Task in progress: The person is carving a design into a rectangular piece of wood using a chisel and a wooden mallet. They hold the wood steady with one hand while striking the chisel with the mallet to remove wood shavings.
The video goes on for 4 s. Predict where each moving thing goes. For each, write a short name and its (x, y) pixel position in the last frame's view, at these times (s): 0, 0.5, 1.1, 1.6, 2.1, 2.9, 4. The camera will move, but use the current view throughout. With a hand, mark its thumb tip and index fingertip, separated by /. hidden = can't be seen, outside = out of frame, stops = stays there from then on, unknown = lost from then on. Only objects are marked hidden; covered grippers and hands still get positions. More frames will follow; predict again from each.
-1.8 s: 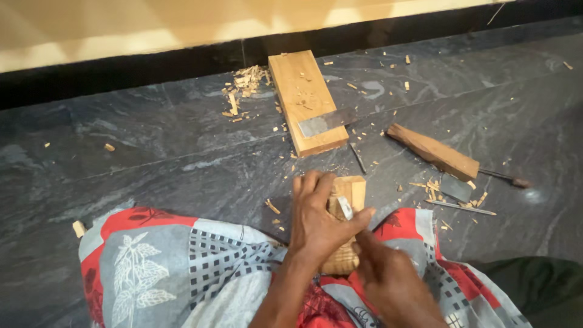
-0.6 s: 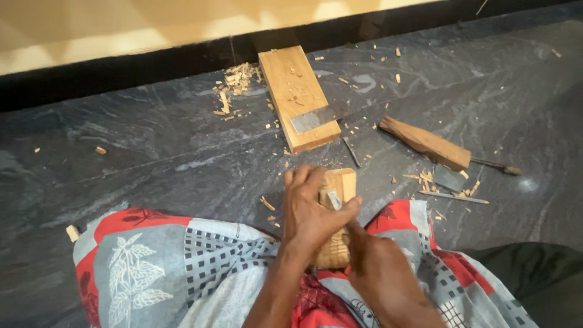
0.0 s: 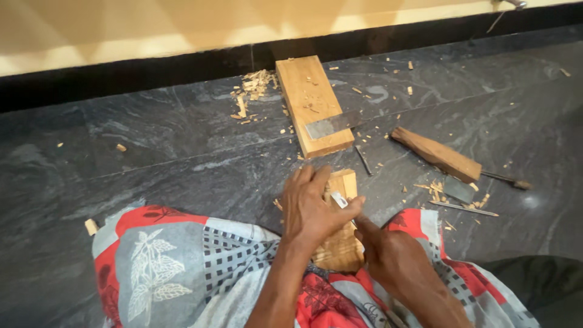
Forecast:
carved rectangular wood block: (336, 232) (333, 230) (321, 225) (329, 224) (326, 220) (319, 217) (314, 218)
chisel with light wooden handle: (362, 224) (363, 225) (341, 240) (364, 237) (355, 234) (337, 232) (329, 230)
left hand: (359, 203)/(327, 169) (363, 219)/(333, 174) (336, 197)/(312, 172) (308, 167)/(348, 170) (315, 175)/(345, 168) (311, 174)/(336, 166) (299, 176)/(325, 165)
right hand: (364, 242)/(354, 216) (366, 239)/(359, 225) (338, 243)/(335, 207) (370, 254)/(363, 211) (357, 254)/(353, 207) (343, 257)/(336, 200) (332, 243)/(328, 201)

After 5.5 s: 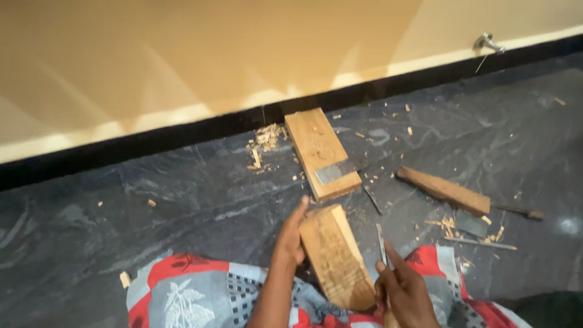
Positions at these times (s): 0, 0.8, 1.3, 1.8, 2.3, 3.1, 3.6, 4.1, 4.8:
carved rectangular wood block: (335, 258) (341, 256) (340, 254) (335, 243) (340, 258) (339, 241) (340, 236) (334, 235) (335, 233)
chisel with light wooden handle: (386, 278) (387, 276) (389, 290) (377, 256) (379, 274) (385, 278) (384, 272) (387, 256) (368, 244)
left hand: (305, 198)/(334, 209) (314, 211)/(318, 209) (310, 210)/(317, 209) (310, 218)/(315, 215) (311, 217)/(317, 215) (311, 200)/(315, 198) (316, 198)/(320, 192) (326, 198)/(311, 183) (316, 193)/(303, 178)
right hand: (377, 266)/(383, 246) (377, 259)/(384, 242) (380, 266)/(382, 246) (368, 241)/(372, 225) (369, 245)/(373, 227) (373, 255)/(378, 232) (376, 251)/(379, 225) (379, 236)/(382, 212) (360, 233)/(361, 208)

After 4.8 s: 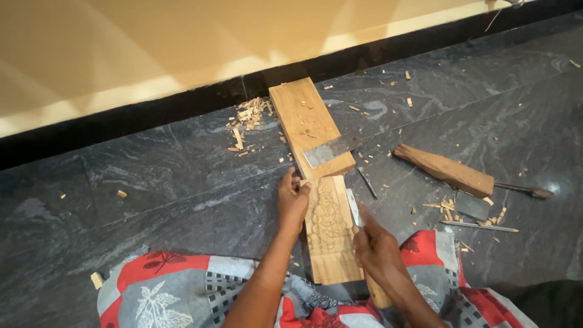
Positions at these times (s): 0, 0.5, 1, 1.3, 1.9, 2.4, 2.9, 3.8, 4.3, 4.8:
chisel with light wooden handle: (364, 246) (358, 242) (362, 231) (346, 242) (340, 239) (339, 238) (339, 239) (344, 239) (345, 237) (360, 225)
left hand: (308, 185)/(294, 168) (310, 195)/(310, 196) (309, 192)/(310, 186) (308, 191)/(311, 185) (307, 190)/(310, 183) (308, 191)/(309, 183) (307, 190)/(310, 183) (308, 190)/(310, 184) (309, 189)/(311, 182) (307, 188)/(297, 175)
right hand: (356, 235)/(358, 205) (356, 235)/(354, 204) (358, 216)/(356, 190) (342, 231)/(341, 207) (337, 232)/(335, 205) (336, 229)/(334, 199) (338, 231)/(334, 199) (340, 227)/(333, 201) (339, 220)/(331, 196) (357, 218)/(351, 194)

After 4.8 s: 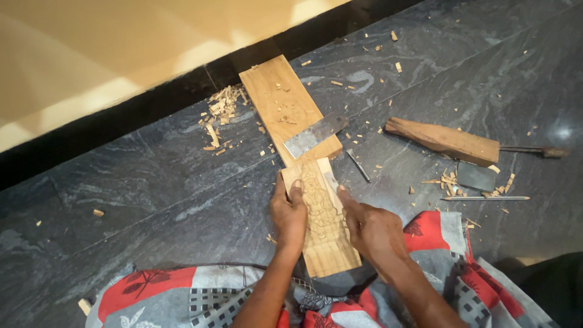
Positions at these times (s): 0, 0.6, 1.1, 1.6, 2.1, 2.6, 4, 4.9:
carved rectangular wood block: (321, 218) (321, 220) (320, 221) (317, 221) (321, 220) (312, 229) (310, 234) (310, 234)
chisel with light wooden handle: (355, 221) (354, 217) (352, 223) (380, 207) (369, 237) (363, 237) (347, 240) (348, 241)
left hand: (295, 185)/(284, 171) (295, 183)/(281, 173) (295, 181)/(279, 175) (293, 184)/(280, 180) (340, 214)/(272, 182) (321, 206)/(265, 192) (324, 219)/(275, 187) (326, 220)/(274, 187)
right hand: (352, 213)/(343, 187) (351, 218)/(335, 188) (354, 218)/(343, 188) (377, 225)/(382, 203) (365, 243)/(365, 212) (365, 247)/(362, 216) (352, 260)/(349, 227) (349, 253)/(344, 221)

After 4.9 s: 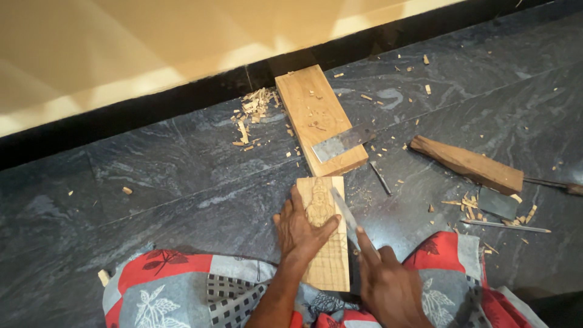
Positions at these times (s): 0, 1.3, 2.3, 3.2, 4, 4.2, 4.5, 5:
left hand: (339, 222)/(291, 185) (334, 217)/(290, 186) (338, 227)/(294, 190) (336, 219)/(301, 196) stops

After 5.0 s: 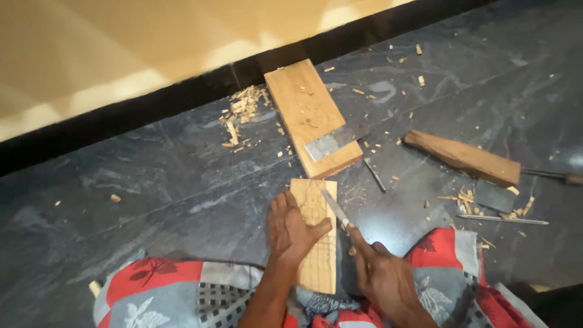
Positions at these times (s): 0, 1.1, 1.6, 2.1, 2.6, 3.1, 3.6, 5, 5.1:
chisel with light wooden handle: (353, 237) (350, 240) (346, 233) (357, 235) (353, 240) (342, 235) (345, 237) (348, 243) (348, 245)
right hand: (358, 252)/(351, 223) (353, 257)/(348, 226) (350, 252)/(346, 223) (359, 250)/(356, 222) (359, 258)/(351, 230) (341, 255)/(341, 225) (346, 256)/(344, 225) (351, 262)/(347, 230) (348, 261)/(344, 227)

